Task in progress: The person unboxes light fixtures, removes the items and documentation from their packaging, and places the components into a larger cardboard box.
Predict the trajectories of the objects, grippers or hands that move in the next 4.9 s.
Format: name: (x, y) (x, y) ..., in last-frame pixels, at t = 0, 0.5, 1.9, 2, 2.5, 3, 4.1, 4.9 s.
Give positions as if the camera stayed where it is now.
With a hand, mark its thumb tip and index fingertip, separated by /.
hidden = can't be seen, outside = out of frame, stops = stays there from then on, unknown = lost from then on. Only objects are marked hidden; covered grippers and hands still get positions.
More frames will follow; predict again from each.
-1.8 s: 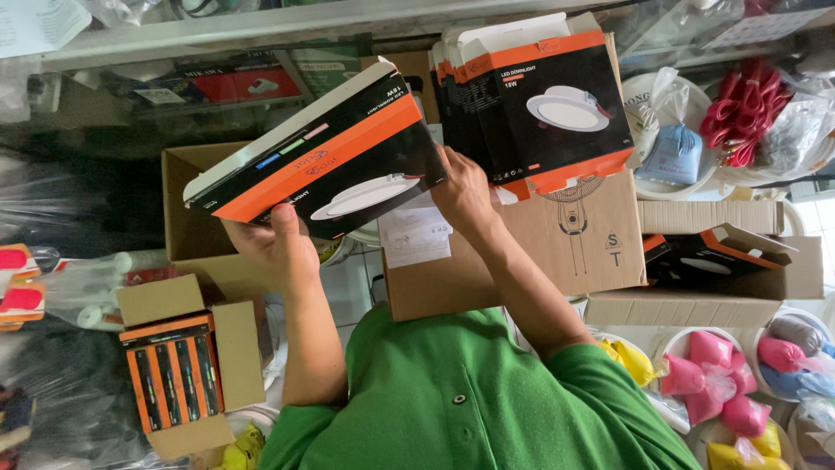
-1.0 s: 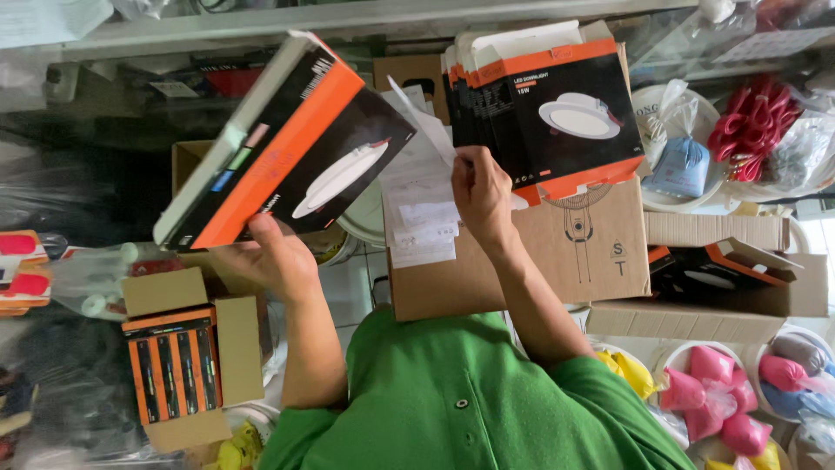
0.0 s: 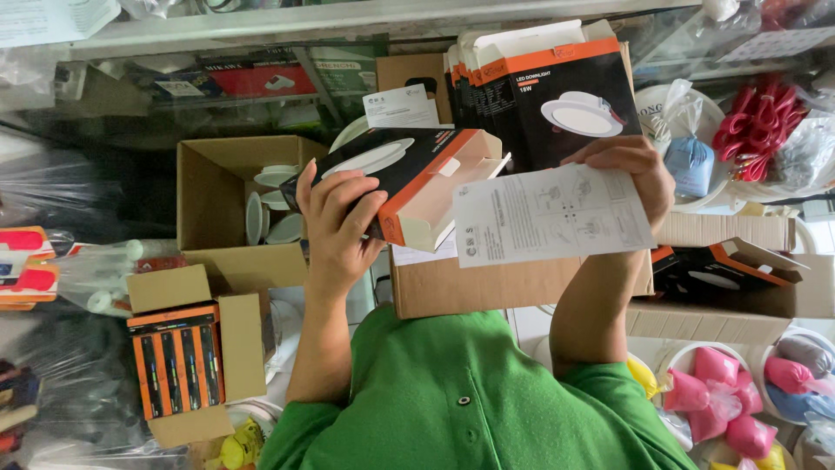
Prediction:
black and orange downlight box: (398, 176) (402, 183) (448, 210) (453, 215) (459, 211) (413, 158) (447, 205) (438, 208)
white instruction sheet: (553, 214) (491, 188) hidden hidden hidden hidden hidden hidden
left hand: (401, 216)/(382, 194) (407, 219)/(390, 199) (386, 221)/(369, 169) (386, 236)/(376, 174) (421, 238)/(344, 187) (439, 224)/(405, 195) (387, 228)/(370, 182) (384, 219)/(370, 196)
right hand: (588, 188)/(595, 163) (542, 176)/(524, 146) (504, 224)/(530, 175) (501, 233)/(525, 184) (499, 238)/(535, 211) (440, 280)/(490, 221) (535, 209)/(516, 189) (520, 219)/(510, 194)

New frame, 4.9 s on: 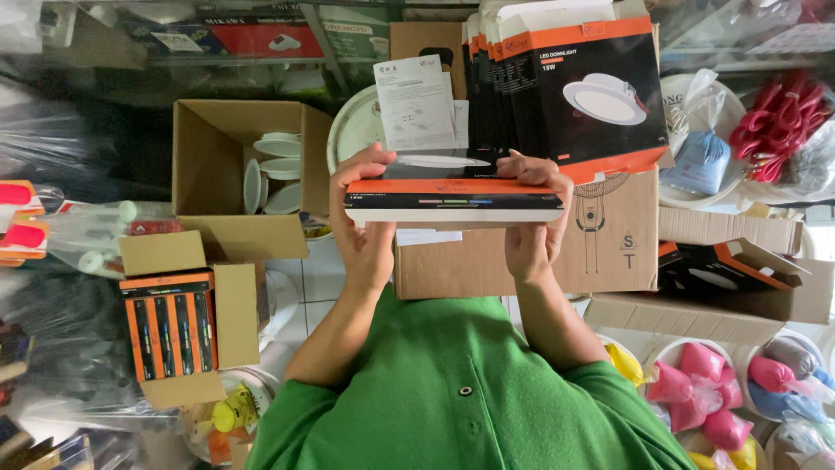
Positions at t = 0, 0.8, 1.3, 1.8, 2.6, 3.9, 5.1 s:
black and orange downlight box: (451, 189) (374, 205) (255, 240) (204, 243) (147, 168) (98, 176) (198, 139)
round white LED downlight: (253, 187) (253, 187) (253, 187) (253, 187) (294, 158) (255, 136) (379, 191)
left hand: (393, 198)/(379, 172) (327, 245)/(286, 206) (194, 279)/(192, 238) (157, 271)/(164, 260) (115, 212)/(134, 206) (67, 242)/(77, 229) (122, 183)/(128, 159)
right hand: (538, 207)/(528, 180) (468, 204)/(456, 175) (325, 227)/(319, 203) (234, 201)/(220, 188) (258, 184)/(262, 167) (233, 146)/(217, 123) (386, 226)/(408, 229)

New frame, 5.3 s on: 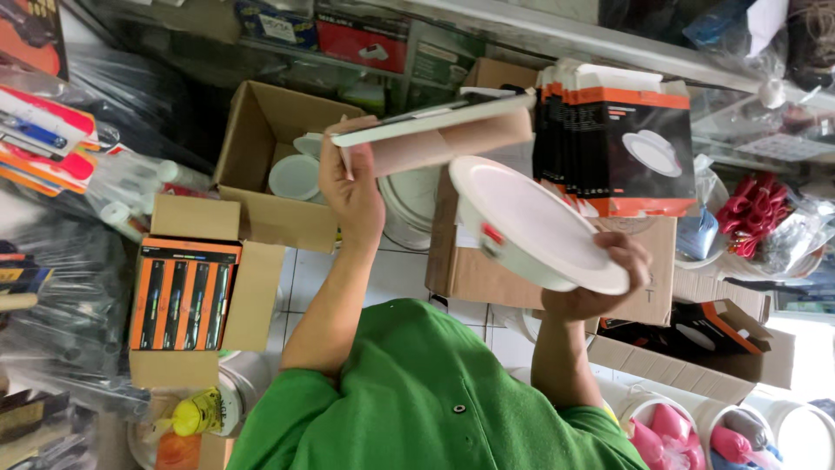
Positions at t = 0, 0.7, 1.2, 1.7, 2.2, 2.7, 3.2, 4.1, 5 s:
black and orange downlight box: (437, 131) (554, 201) (557, 240) (550, 239) (549, 246) (547, 252) (541, 249) (571, 244) (565, 241)
round white LED downlight: (535, 226) (647, 237) (604, 219) (600, 209) (602, 210) (626, 220) (584, 232) (574, 238) hidden
left hand: (359, 141)/(371, 129) (512, 179)/(513, 183) (505, 172)/(518, 184) (490, 161)/(515, 175) (487, 161)/(516, 173) (489, 169)/(516, 188) (496, 178)/(509, 197) (525, 223)/(515, 193) (520, 217)/(511, 185)
right hand: (571, 248)/(611, 253) (673, 267)/(721, 256) (621, 255)/(675, 233) (604, 241)/(662, 209) (611, 241)/(660, 208) (627, 249)/(684, 215) (567, 253)/(609, 219) (630, 259)/(650, 234) (623, 268)/(616, 262)

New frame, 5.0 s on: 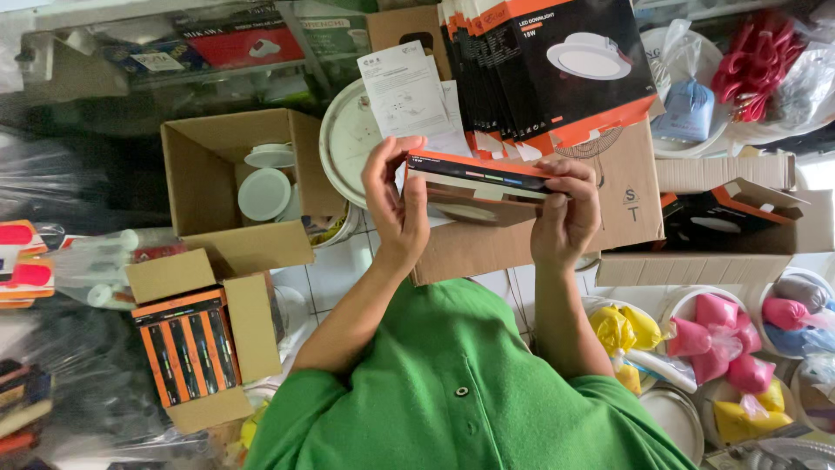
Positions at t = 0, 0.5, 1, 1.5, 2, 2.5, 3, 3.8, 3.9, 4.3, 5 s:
left hand: (417, 179)/(396, 147) (429, 171)/(428, 149) (437, 173)/(428, 144) (435, 169)/(423, 149) (435, 170)/(425, 148) (438, 178)/(434, 157) (436, 201)/(451, 172) (440, 195)/(442, 155) (439, 195)/(442, 156) (437, 197)/(452, 170) (425, 201)/(429, 139)
right hand: (556, 192)/(551, 186) (527, 193)/(566, 172) (527, 196)/(532, 193) (502, 195)/(511, 184) (502, 195)/(514, 197) (498, 198)/(515, 199) (503, 203)/(526, 198) (569, 196)/(569, 169) (575, 195)/(568, 171) (558, 192)/(561, 181) (488, 210)/(502, 181)

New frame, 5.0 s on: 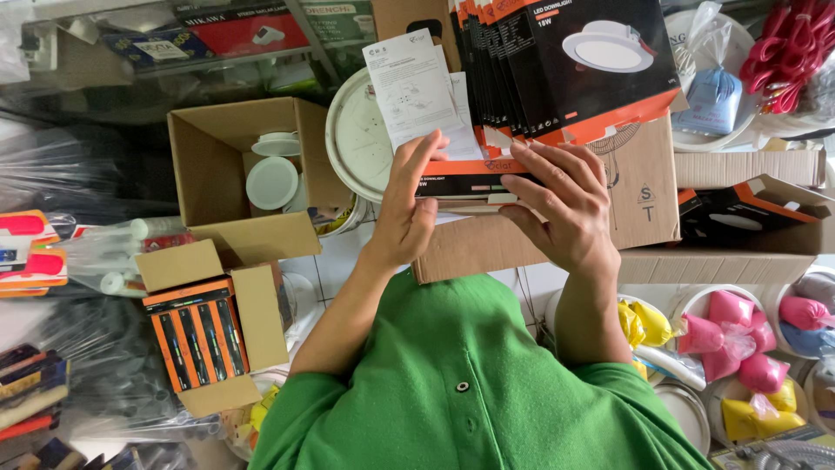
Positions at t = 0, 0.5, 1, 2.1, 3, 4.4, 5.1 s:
black and orange downlight box: (483, 183) (484, 179) (500, 174) (496, 179) (492, 221) (746, 241) (780, 226)
left hand: (431, 198)/(436, 134) (425, 196)/(416, 129) (436, 184)/(414, 144) (467, 195)/(449, 172) (443, 254)/(409, 207) (695, 249)/(680, 208) (758, 220)/(779, 171)
right hand: (497, 208)/(512, 178) (525, 182)/(528, 176) (555, 183)/(559, 168) (507, 186)/(542, 161) (544, 239)/(558, 188) (815, 250)/outside (801, 269)/outside

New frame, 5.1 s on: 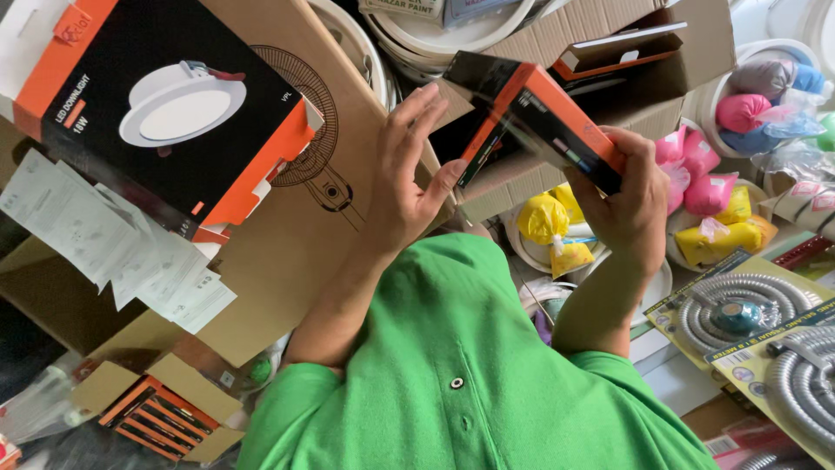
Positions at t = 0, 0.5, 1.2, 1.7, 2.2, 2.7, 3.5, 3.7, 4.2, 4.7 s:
black and orange downlight box: (535, 120) (567, 129) (567, 118) (517, 128) (512, 120) (488, 126) stops
flattened black and orange downlight box: (163, 104) (163, 104) (163, 104) (163, 104) (163, 104) (163, 104) (163, 104) outside outside outside
left hand: (464, 162)/(443, 101) (527, 217)/(543, 169) (537, 222)/(548, 173) (527, 220)/(525, 169) (531, 216)/(524, 164) (504, 222)/(507, 177) (234, 170)/(160, 147) (226, 96)/(125, 94) (216, 55)/(133, 63) (225, 117)/(130, 119)
right hand: (568, 167)/(607, 139) (612, 152)/(588, 122) (614, 133)/(583, 109) (550, 124)/(523, 107) (534, 132)/(521, 97) (519, 121)/(507, 96) (319, 7)/outside outside outside (295, 26)/outside

